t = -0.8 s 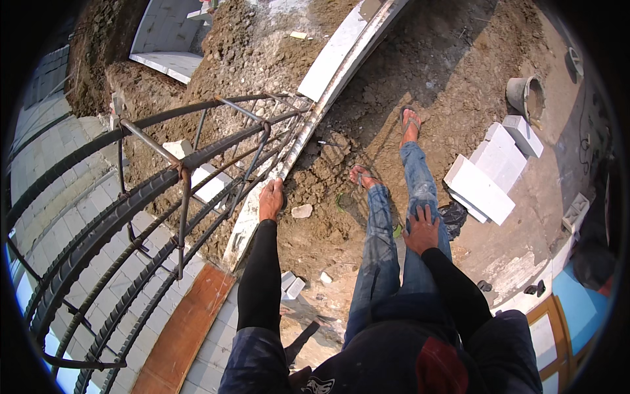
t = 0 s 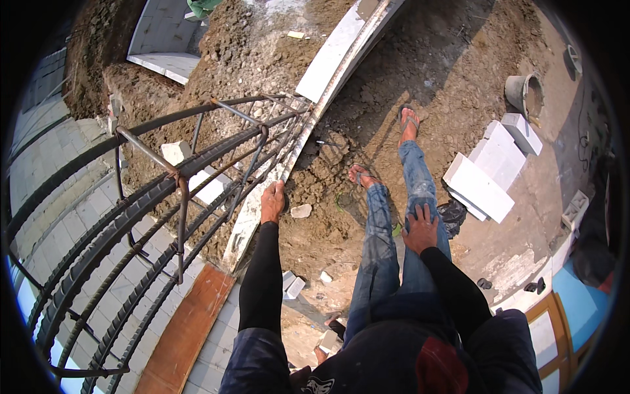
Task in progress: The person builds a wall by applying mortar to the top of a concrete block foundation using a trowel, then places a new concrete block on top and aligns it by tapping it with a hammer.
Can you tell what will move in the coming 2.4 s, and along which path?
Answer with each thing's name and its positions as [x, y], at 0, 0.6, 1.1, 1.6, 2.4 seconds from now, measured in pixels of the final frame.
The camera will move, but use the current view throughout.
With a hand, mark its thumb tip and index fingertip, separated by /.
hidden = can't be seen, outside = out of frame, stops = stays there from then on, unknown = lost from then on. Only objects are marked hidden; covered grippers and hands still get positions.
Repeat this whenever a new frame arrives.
long metal straightedge: [322, 105] [320, 106] [320, 105] [320, 106] [361, 143]
left hand: [280, 180]/[280, 187] [277, 181]/[274, 183] [276, 181]/[273, 183] [277, 180]/[273, 183] [309, 242]/[306, 244]
right hand: [403, 231]/[411, 216] [403, 231]/[411, 216] [403, 231]/[411, 216] [403, 231]/[411, 217] [437, 202]/[444, 196]

